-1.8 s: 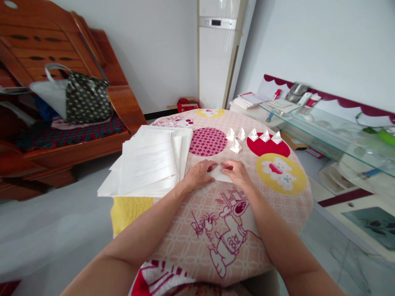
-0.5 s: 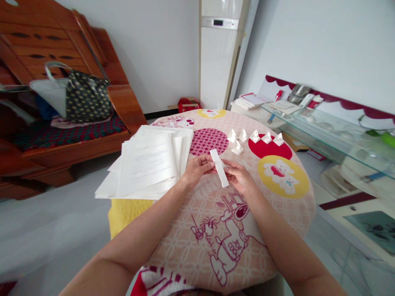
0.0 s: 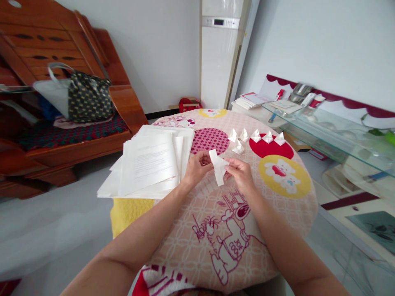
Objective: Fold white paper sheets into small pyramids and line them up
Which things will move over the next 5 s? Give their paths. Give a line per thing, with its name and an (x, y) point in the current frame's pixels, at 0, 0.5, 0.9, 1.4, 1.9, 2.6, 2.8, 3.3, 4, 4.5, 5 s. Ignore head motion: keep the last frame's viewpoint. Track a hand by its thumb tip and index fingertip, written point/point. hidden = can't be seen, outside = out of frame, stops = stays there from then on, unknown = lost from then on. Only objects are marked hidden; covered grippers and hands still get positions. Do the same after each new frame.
small folded white paper: (218, 167) (217, 160) (220, 172) (220, 176) (220, 175) (223, 175) (222, 174) (223, 176) stops
left hand: (217, 165)/(213, 159) (216, 161)/(214, 164) (221, 171)/(218, 173) (221, 176)/(218, 177) (225, 178)/(221, 172) (226, 173)/(223, 172) (225, 174)/(222, 173) (221, 173)/(218, 173) (219, 168)/(221, 167) (223, 166)/(219, 172) (226, 168)/(219, 174)
right hand: (224, 167)/(222, 160) (224, 168)/(221, 164) (226, 165)/(221, 161) (225, 171)/(224, 173) (225, 170)/(224, 172) (227, 167)/(228, 173) stops

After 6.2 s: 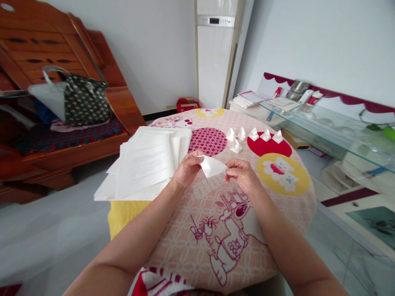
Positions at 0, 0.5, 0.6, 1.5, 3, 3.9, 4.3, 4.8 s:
small folded white paper: (212, 167) (214, 174) (214, 175) (217, 175) (221, 179) (221, 176) (221, 179) (218, 180)
left hand: (206, 159)/(203, 163) (215, 169)/(215, 169) (216, 169)/(215, 170) (216, 162)/(212, 169) (220, 172)/(216, 175) (223, 167)/(217, 173) (223, 167)/(216, 173) (221, 179)/(218, 183)
right hand: (227, 172)/(227, 171) (223, 172)/(218, 163) (222, 172)/(218, 164) (221, 170)/(222, 172) (222, 169)/(223, 174) (226, 163)/(227, 174) (223, 169)/(227, 176) (221, 177)/(222, 180)

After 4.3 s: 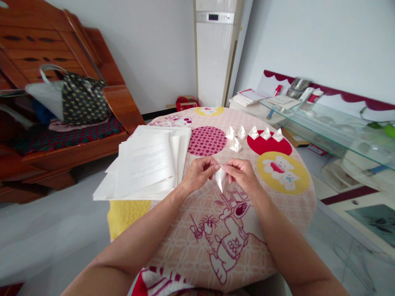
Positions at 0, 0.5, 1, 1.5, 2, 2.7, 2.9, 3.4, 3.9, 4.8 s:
small folded white paper: (220, 178) (217, 179) (217, 183) (219, 183) (221, 181) (220, 170) (220, 170) (219, 170) (220, 175) (219, 185)
left hand: (223, 166)/(215, 172) (220, 178)/(218, 182) (216, 183)/(214, 183) (214, 178)/(211, 182) (216, 176)/(220, 176) (220, 171)/(216, 148) (222, 170)/(217, 149) (222, 170)/(221, 150) (217, 171)/(219, 164) (213, 181)/(213, 178)
right hand: (222, 168)/(226, 175) (220, 176)/(221, 179) (222, 182)/(224, 184) (224, 181)/(225, 182) (223, 179)/(227, 178) (224, 168)/(226, 170) (223, 169)/(224, 170) (222, 168)/(224, 170) (225, 169)/(227, 173) (223, 183)/(224, 181)

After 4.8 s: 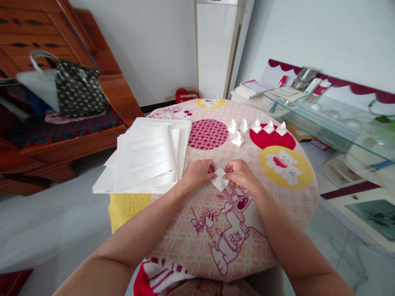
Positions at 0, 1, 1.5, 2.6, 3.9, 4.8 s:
small folded white paper: (220, 179) (220, 180) (221, 180) (221, 181) (220, 179) (222, 165)
left hand: (213, 175)/(214, 172) (215, 174)/(215, 171) (215, 174)/(216, 171) (212, 175)/(215, 174) (214, 178)/(219, 171) (221, 162)/(212, 161)
right hand: (224, 177)/(226, 175) (224, 176)/(225, 175) (224, 176)/(225, 176) (225, 173)/(225, 177) (229, 178)/(231, 177) (225, 164)/(230, 171)

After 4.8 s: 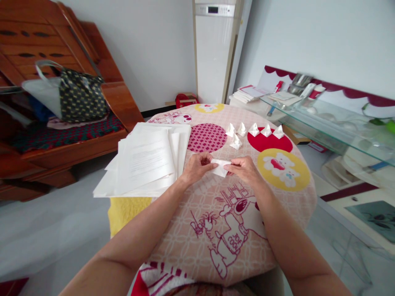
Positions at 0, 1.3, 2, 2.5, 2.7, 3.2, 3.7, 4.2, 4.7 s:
small folded white paper: (220, 168) (226, 161) (225, 164) (216, 169) (217, 164) (213, 170) (214, 178) stops
left hand: (219, 166)/(211, 165) (218, 159)/(214, 169) (218, 162)/(213, 168) (217, 157)/(209, 166) (214, 158)/(208, 163) (206, 167)/(211, 168) (207, 176)/(212, 170) (204, 176)/(208, 171) (210, 171)/(208, 173)
right hand: (224, 167)/(228, 174) (231, 158)/(238, 167) (228, 160)/(235, 169) (217, 172)/(221, 175) (221, 165)/(225, 168) (219, 174)/(218, 179) (222, 179)/(220, 181) (218, 178)/(222, 178) (217, 179)/(221, 178)

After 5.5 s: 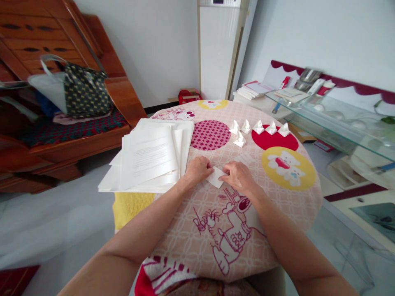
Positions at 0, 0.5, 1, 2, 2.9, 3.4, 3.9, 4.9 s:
left hand: (210, 169)/(209, 171) (212, 170)/(216, 171) (216, 182)/(217, 173) (216, 180)/(217, 173) (203, 176)/(217, 173) (207, 172)/(218, 175) (204, 172)/(218, 174) (216, 176)/(216, 171)
right hand: (221, 177)/(224, 177) (223, 178)/(225, 178) (223, 183)/(225, 182) (219, 186)/(222, 186) (216, 182)/(213, 182) (212, 180)/(210, 186) (222, 186)/(219, 194) (224, 179)/(225, 175)

